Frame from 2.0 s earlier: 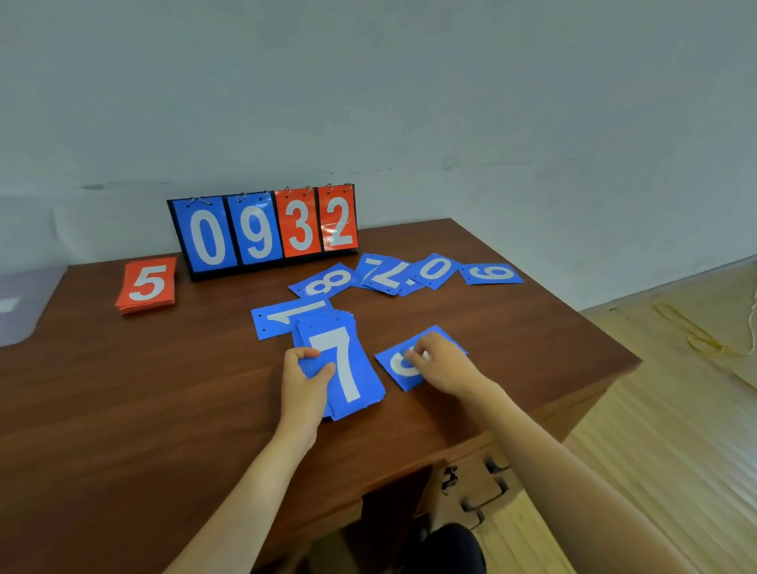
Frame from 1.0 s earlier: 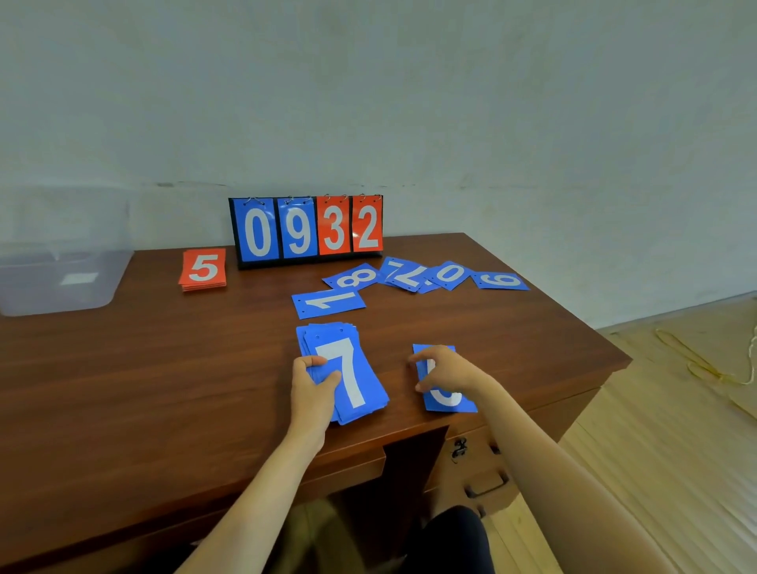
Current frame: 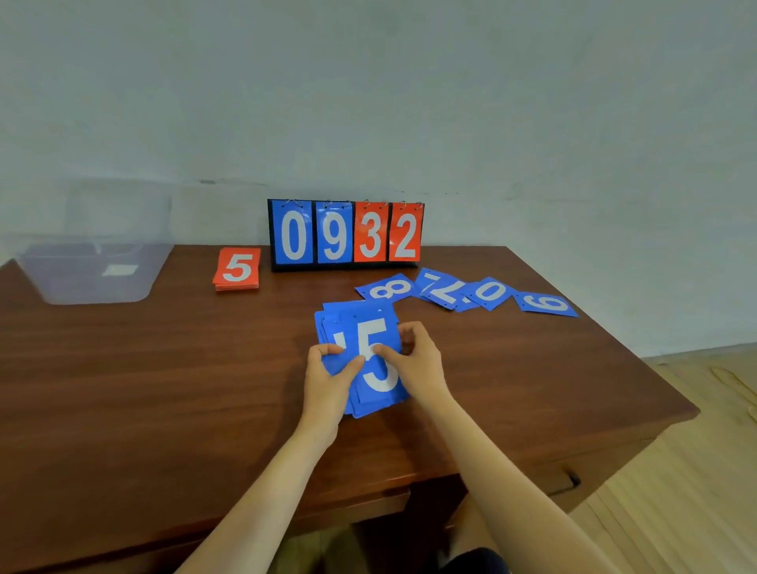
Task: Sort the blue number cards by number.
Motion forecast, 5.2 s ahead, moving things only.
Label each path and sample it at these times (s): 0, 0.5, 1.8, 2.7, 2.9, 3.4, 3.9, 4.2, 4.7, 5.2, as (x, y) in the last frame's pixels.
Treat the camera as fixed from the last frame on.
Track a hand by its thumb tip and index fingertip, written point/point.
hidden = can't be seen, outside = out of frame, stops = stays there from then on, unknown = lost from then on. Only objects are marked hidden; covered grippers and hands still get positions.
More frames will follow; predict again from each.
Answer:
stack of blue number cards: (345, 361) (294, 340) (375, 392) (466, 308) (470, 307) (465, 331) (403, 387) (381, 392) (370, 381) (354, 333)
blue number 5 card: (377, 356) (299, 335) (379, 387) hidden hidden hidden hidden hidden hidden hidden
blue number 1 card: (358, 314) (355, 314) (470, 393) (469, 309) (473, 308) (467, 331) (406, 386) (384, 391) (374, 380) hidden
blue number 6 card: (545, 303) (545, 303) (545, 303) (545, 303) (545, 303) (533, 336) (467, 401) (470, 421) (418, 358) (358, 329)
left hand: (359, 355)/(341, 349) (288, 342)/(278, 332) (366, 388)/(358, 376) (455, 303)/(455, 295) (461, 301)/(459, 294) (454, 324)/(452, 316) (388, 381)/(387, 371) (365, 388)/(363, 377) (357, 374)/(354, 364) (342, 327)/(335, 321)
right hand: (372, 342)/(391, 336) (350, 310)/(345, 294) (475, 367)/(481, 369) (520, 292)/(526, 284) (530, 293)/(533, 285) (515, 326)/(533, 321) (455, 378)/(475, 375) (441, 413)/(475, 404) (431, 334)/(433, 340) (404, 302)/(394, 298)

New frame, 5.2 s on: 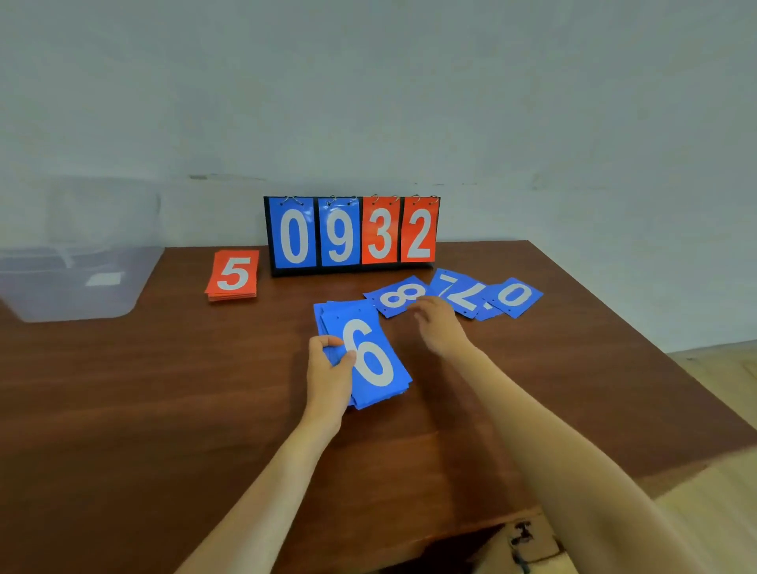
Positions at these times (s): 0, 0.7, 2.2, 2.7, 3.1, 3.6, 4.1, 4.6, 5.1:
stack of blue number cards: (363, 355) (324, 345) (443, 383) (440, 325) (437, 349) (399, 412) (355, 430) (360, 425) (420, 390)
blue number 6 card: (368, 353) (327, 344) hidden hidden hidden hidden hidden hidden hidden
blue number 8 card: (400, 295) (369, 328) (445, 376) (441, 321) (439, 345) (402, 407) (358, 425) (365, 425) hidden
blue number 0 card: (515, 296) (515, 296) (515, 296) (516, 294) (557, 333) (487, 410) (454, 429) (431, 383) (422, 386)
blue number 7 card: (466, 296) (466, 296) (466, 296) (466, 296) (496, 305) (506, 344) stops
blue number 1 card: (487, 309) (487, 309) (487, 309) (487, 309) (509, 321) (506, 369) stops
left hand: (349, 348)/(341, 341) (311, 342)/(303, 333) (433, 377)/(420, 367) (433, 320)/(425, 311) (431, 344)/(423, 334) (391, 408)/(381, 393) (343, 427)/(334, 410) (349, 423)/(340, 405) (411, 387)/(400, 374)
right hand: (419, 313)/(408, 308) (365, 335)/(361, 304) (475, 352)/(481, 348) (503, 302)/(502, 293) (515, 325)/(535, 324) (443, 411)/(471, 396) (445, 443)/(466, 404) (458, 373)/(463, 378) (469, 358)/(482, 355)

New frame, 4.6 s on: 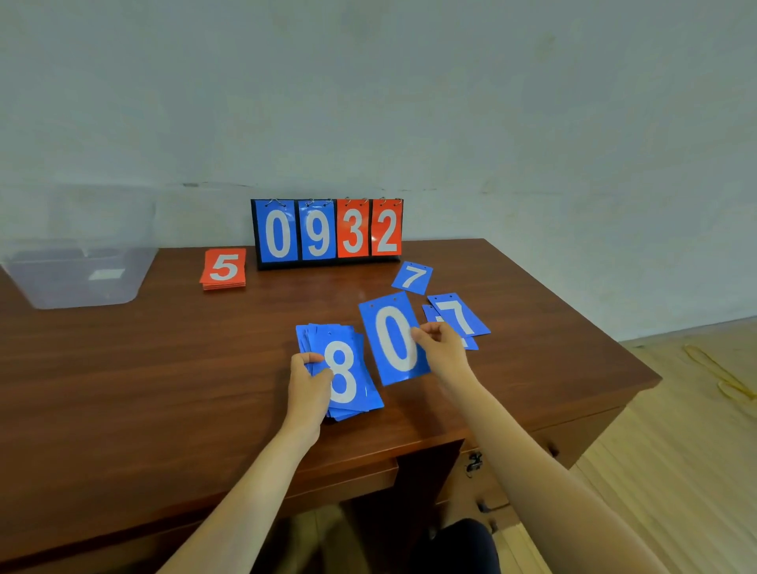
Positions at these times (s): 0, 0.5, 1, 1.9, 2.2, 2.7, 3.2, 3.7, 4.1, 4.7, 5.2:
stack of blue number cards: (338, 372) (386, 344) (395, 329) (356, 358) (343, 354) (357, 346) (355, 338) (333, 359) (331, 370) (345, 355) (337, 308)
blue number 0 card: (395, 338) (388, 341) (397, 327) (355, 356) hidden hidden hidden hidden hidden hidden hidden
blue number 7 card: (458, 315) (458, 315) (456, 312) (389, 337) (349, 348) (359, 342) (356, 335) (335, 356) (334, 368) (345, 375) hidden
blue number 1 card: (452, 333) (452, 333) (452, 333) (452, 333) (452, 333) (456, 310) (406, 307) (400, 367) (423, 380) (364, 338) (342, 301)
left hand: (329, 370)/(322, 357) (378, 342)/(369, 332) (388, 327)/(380, 318) (347, 352)/(340, 343) (341, 356)/(328, 345) (346, 344)/(341, 333) (343, 338)/(338, 327) (320, 362)/(316, 346) (319, 373)/(312, 356) (336, 346)/(329, 341) (322, 307)/(317, 297)
right hand: (415, 327)/(419, 332) (427, 323)/(438, 321) (447, 316)/(486, 311) (402, 348)/(409, 326) (363, 352)/(361, 338) (444, 310)/(470, 308) (395, 320)/(409, 306) (411, 387)/(400, 366) (413, 397)/(435, 361) (373, 324)/(387, 335) (381, 277)/(393, 272)

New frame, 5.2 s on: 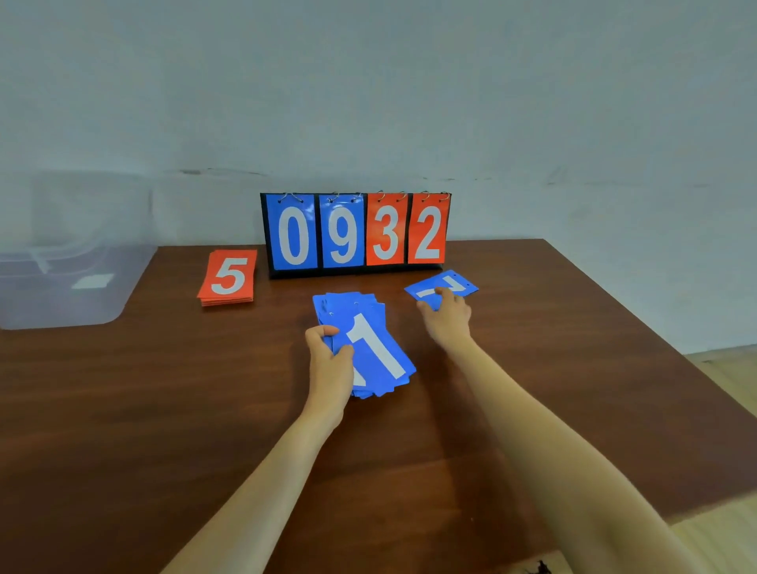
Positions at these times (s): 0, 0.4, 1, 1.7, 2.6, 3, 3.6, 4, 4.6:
stack of blue number cards: (363, 346) (348, 341) (339, 433) (329, 472) (350, 451) (367, 428) (360, 453) (351, 453) (348, 461)
blue number 1 card: (370, 346) (352, 338) (340, 456) (328, 512) hidden hidden hidden hidden hidden
blue number 7 card: (441, 288) (437, 290) (419, 418) (438, 436) (355, 456) (367, 432) (359, 460) (351, 463) (347, 471)
left hand: (344, 344)/(337, 330) (320, 339)/(336, 326) (323, 431)/(322, 413) (313, 465)/(312, 447) (344, 461)/(331, 435) (340, 449)/(357, 383) (349, 443)/(338, 406) (314, 413)/(292, 404) (334, 459)/(310, 433)
right hand: (420, 298)/(436, 289) (413, 304)/(422, 296) (412, 439)/(427, 443) (432, 453)/(465, 425) (363, 461)/(402, 392) (390, 398)/(402, 349) (394, 396)/(392, 401) (402, 396)/(394, 391) (385, 410)/(384, 426)

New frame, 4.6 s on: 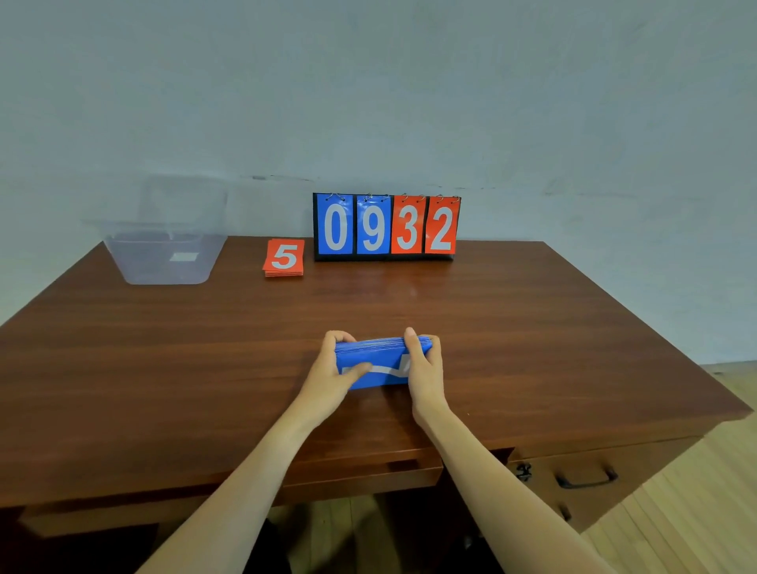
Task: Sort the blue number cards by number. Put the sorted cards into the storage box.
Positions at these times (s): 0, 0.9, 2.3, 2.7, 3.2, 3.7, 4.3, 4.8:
stack of blue number cards: (381, 362) (357, 269) (194, 210) (193, 245) (193, 253) (182, 222) stops
blue number 7 card: (381, 366) (357, 269) (194, 210) (194, 245) (193, 253) (183, 222) stops
left hand: (372, 357)/(356, 341) (348, 269)/(339, 272) (157, 197)/(168, 171) (155, 231)/(159, 229) (158, 243)/(173, 243) (177, 197)/(181, 196) (271, 241)/(266, 237) (269, 250)/(268, 256)
right hand: (407, 330)/(406, 344) (364, 264)/(370, 249) (178, 177)/(178, 176) (190, 221)/(195, 223) (196, 228)/(190, 226) (208, 183)/(204, 175) (290, 246)/(310, 244) (276, 266)/(313, 263)

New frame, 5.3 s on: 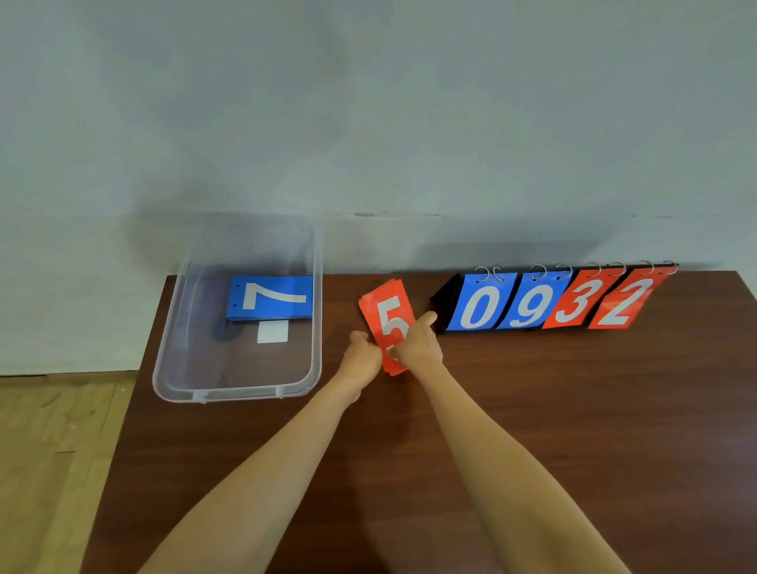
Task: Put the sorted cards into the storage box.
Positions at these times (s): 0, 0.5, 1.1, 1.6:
stack of red number cards: (390, 324) (400, 343) (422, 320) (252, 290)
left hand: (384, 344)/(370, 334) (395, 320)/(390, 298) (401, 314)/(401, 294) (225, 311)/(214, 275)
right hand: (392, 349)/(422, 320) (412, 356)/(417, 332) (459, 330)/(450, 303) (286, 289)/(261, 252)

